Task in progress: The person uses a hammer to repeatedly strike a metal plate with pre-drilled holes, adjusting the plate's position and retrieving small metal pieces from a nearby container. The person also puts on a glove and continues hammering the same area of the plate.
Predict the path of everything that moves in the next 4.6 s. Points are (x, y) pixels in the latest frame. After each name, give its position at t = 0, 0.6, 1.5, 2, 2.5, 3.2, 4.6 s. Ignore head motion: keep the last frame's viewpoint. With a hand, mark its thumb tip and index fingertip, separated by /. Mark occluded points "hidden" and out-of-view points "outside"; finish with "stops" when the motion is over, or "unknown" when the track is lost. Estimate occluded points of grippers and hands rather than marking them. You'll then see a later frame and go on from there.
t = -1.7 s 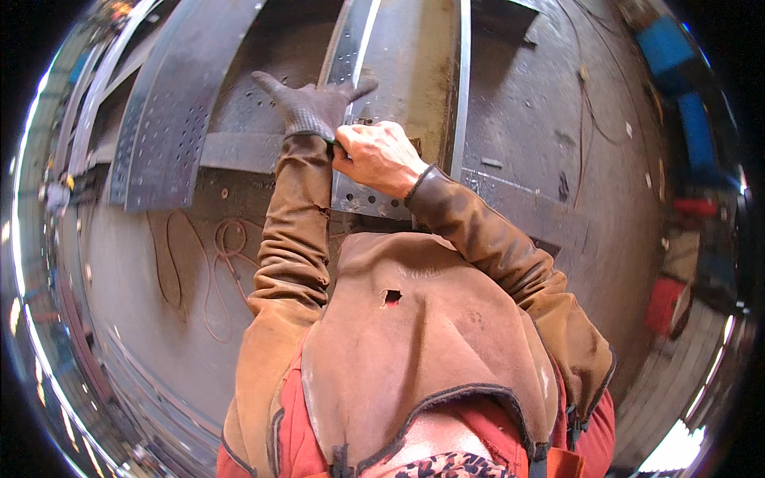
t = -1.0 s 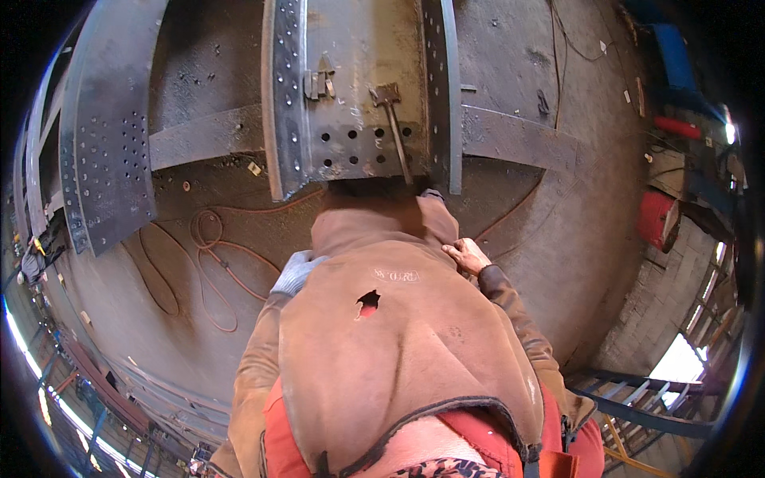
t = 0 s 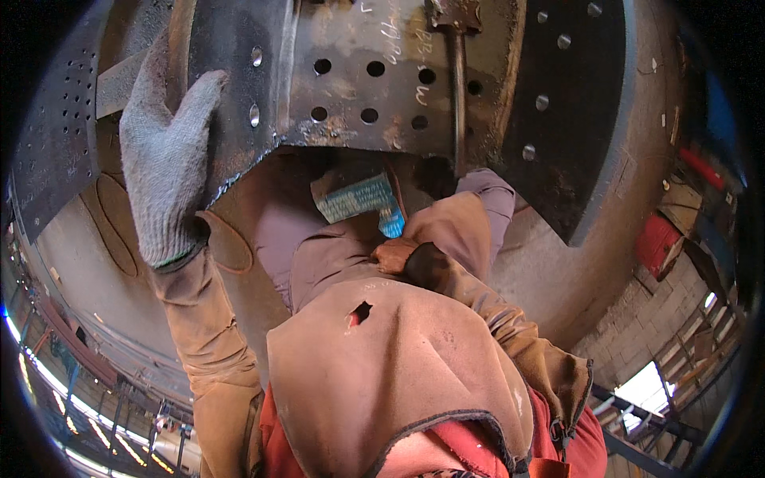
steel-handled hammer: (459, 72) (459, 72) (459, 72) (466, 51) (467, 154) (473, 153) (534, 223)
small steel stamping punch: hidden hidden (405, 207) (369, 145) (394, 1) (409, 22) (411, 1)
left hand: (215, 63)/(185, 32) (161, 16)/outside (412, 230)/(414, 206) (363, 134)/(380, 146) (426, 23)/(433, 8) (429, 47)/(428, 28) (408, 15)/(414, 3)
right hand: (375, 271)/(379, 264) (359, 181)/(366, 168) (407, 208)/(425, 166) (457, 82)/(483, 81) (456, 193)/(454, 176) (458, 174)/(445, 174) (521, 213)/(514, 176)

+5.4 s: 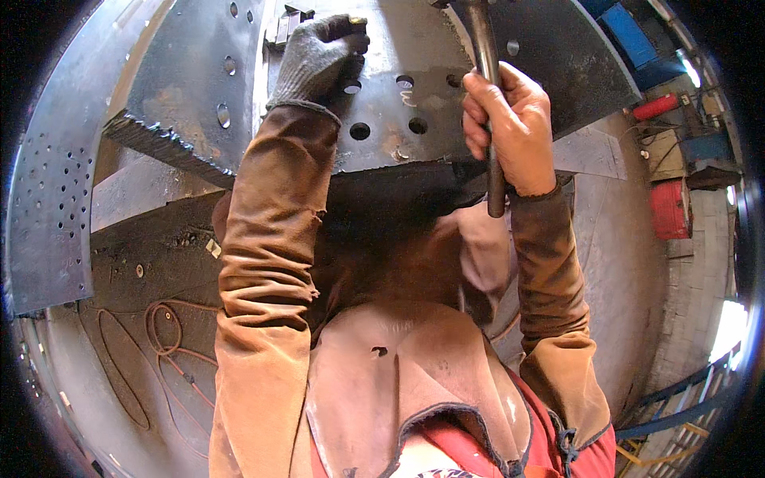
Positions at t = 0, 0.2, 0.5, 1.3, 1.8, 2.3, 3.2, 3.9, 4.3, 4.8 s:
steel-handled hammer: (486, 62) (477, 72) (475, 66) (573, 32) (479, 9) (474, 68) (423, 47) (455, 16) (495, 146) (446, 245)
small steel stamping punch: (357, 25) (360, 28) (363, 28) (364, 27) (354, 18) (354, 24) (362, 33) (369, 32) (367, 23) (377, 5)
left hand: (372, 35)/(370, 35) (385, 14)/(377, 41) (381, 12)/(377, 38) (373, 34)/(374, 30) (370, 31)/(369, 34) (384, 37)/(379, 45) (380, 42)/(375, 42) (372, 39)/(372, 41) (376, 21)/(373, 32) outside/(280, 0)
right hand: (468, 75)/(472, 91) (459, 85)/(467, 104) (460, 81)/(467, 103) outside (435, 40)/(439, 51) (459, 70)/(455, 95) (418, 60)/(437, 81) (457, 30)/(474, 59) (471, 193)/(477, 201) (452, 271)/(450, 258)

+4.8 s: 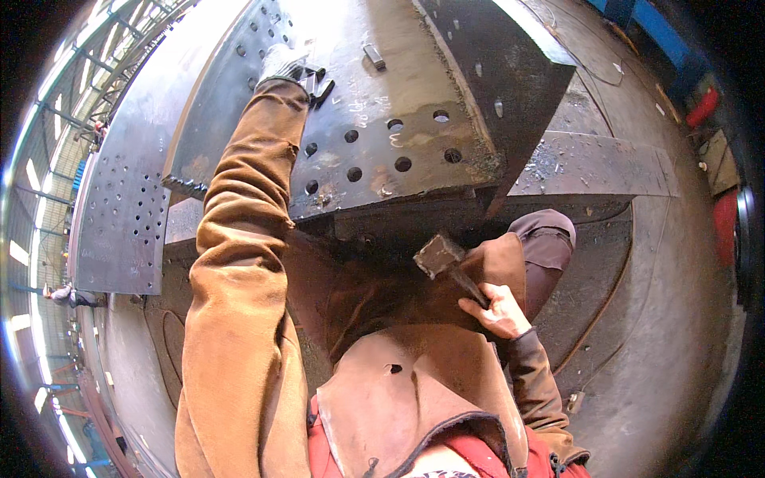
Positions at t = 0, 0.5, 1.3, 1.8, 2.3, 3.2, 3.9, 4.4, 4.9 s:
steel-handled hammer: (460, 277) (457, 279) (457, 278) (449, 273) (462, 196) (448, 193) (448, 191) (400, 83) (380, 81)
small steel stamping punch: hidden hidden hidden hidden (335, 64) (351, 71) (352, 80) (359, 78) (373, 78)
left hand: (319, 49)/(309, 58) (319, 61)/(301, 69) (300, 80)/(290, 80) (300, 63)/(282, 70) (348, 75)/(346, 62) (359, 75)/(362, 68) (361, 89)/(363, 80) (370, 91)/(372, 88) (373, 92)/(376, 82)
right hand: (466, 303)/(469, 290) (459, 305)/(477, 304) (459, 306)/(480, 303) (456, 302)/(477, 302) (465, 223)/(460, 245) (450, 209)/(440, 235) (443, 213)/(442, 239) (390, 100)/(411, 122) (383, 100)/(406, 116)

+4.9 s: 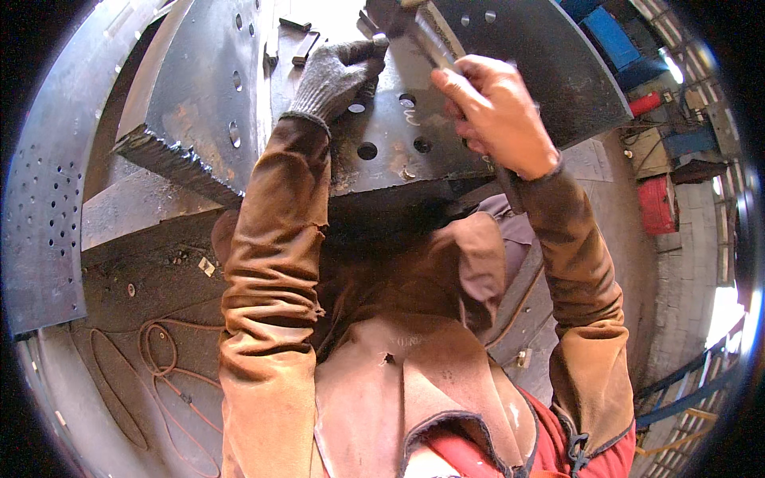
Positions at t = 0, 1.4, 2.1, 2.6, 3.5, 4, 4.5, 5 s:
steel-handled hammer: (433, 54) (497, 83) (461, 30) (451, 61) (494, 78) (445, 63) (454, 85) (461, 104)
small steel stamping punch: (379, 45) (370, 42) (372, 49) (374, 49) (367, 44) (370, 48) (379, 48) (347, 33)
left hand: (381, 61)/(376, 50) (400, 39)/(392, 48) (377, 57)/(373, 52) (381, 62)/(382, 62) (388, 49)/(369, 57) (391, 57)/(385, 60) (385, 59)/(382, 58) (366, 39)/(366, 38)
right hand: (434, 76)/(450, 98) (480, 90)/(480, 114) (454, 48)/(465, 74) (446, 76)/(459, 89) (483, 89)/(479, 117) (437, 81)/(452, 105) (625, 9)/(604, 16) (465, 129)/(463, 151)

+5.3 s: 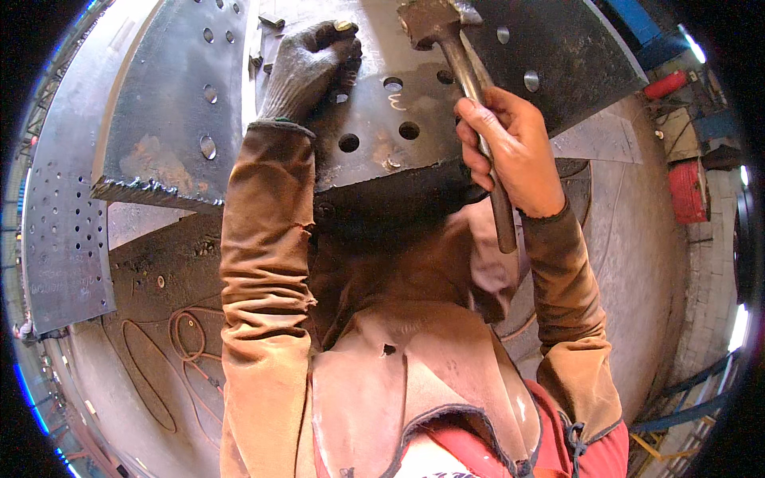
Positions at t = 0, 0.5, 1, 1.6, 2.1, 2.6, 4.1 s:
steel-handled hammer: (464, 74) (466, 68) (412, 46) (441, 3) (501, 112) (460, 243) (449, 156)
small steel stamping punch: (344, 29) (349, 30) (356, 41) (367, 32) (326, 31) (399, 3) (399, 3)
left hand: (370, 43)/(362, 38) (361, 15)/(358, 37) (364, 36)/(366, 39) (364, 46)/(364, 38) (339, 27)/(340, 29) outside (312, 9)/(321, 7)
right hand: (462, 102)/(459, 118) (461, 87)/(462, 106) (408, 68)/(429, 83) (430, 38)/(457, 47) (480, 143)/(485, 167) (460, 275)/(456, 261) (448, 179)/(449, 203)

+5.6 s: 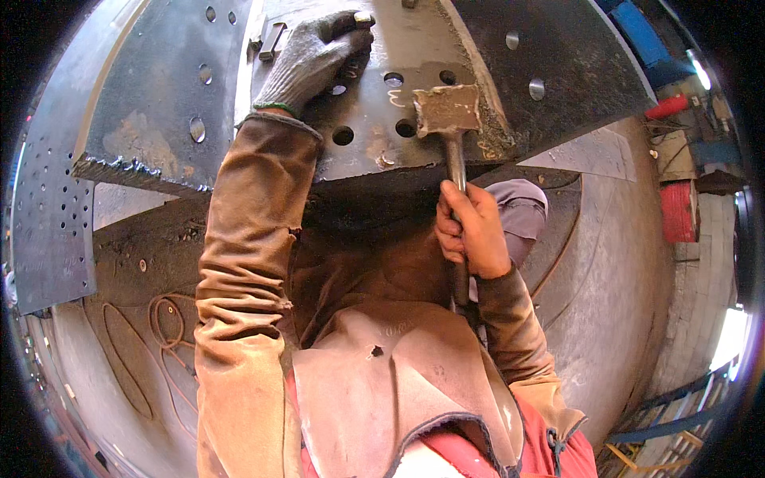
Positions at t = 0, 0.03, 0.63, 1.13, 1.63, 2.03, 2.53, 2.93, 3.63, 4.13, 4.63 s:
steel-handled hammer: (455, 161) (455, 161) (411, 42) outside (523, 31) (473, 66) (415, 43) (444, 39) (506, 37) (468, 53) (445, 5)
left hand: (363, 26)/(367, 24) (364, 23)/(367, 21) (376, 41)/(375, 39) (368, 42)/(369, 27) (374, 35)/(369, 30) (371, 20)/(363, 27) (376, 33)/(378, 42) (376, 36)/(375, 36) (376, 40)/(374, 35) (371, 23)/(373, 29) (374, 32)/(380, 33)
right hand: (447, 182)/(449, 210) (446, 184)/(449, 210) (402, 59)/(424, 84) outside/(502, 6) (496, 19)/(494, 61) (456, 75)/(467, 109) (407, 57)/(429, 83) outside (485, 52)/(485, 75) (450, 67)/(456, 94) (429, 10)/(445, 47)

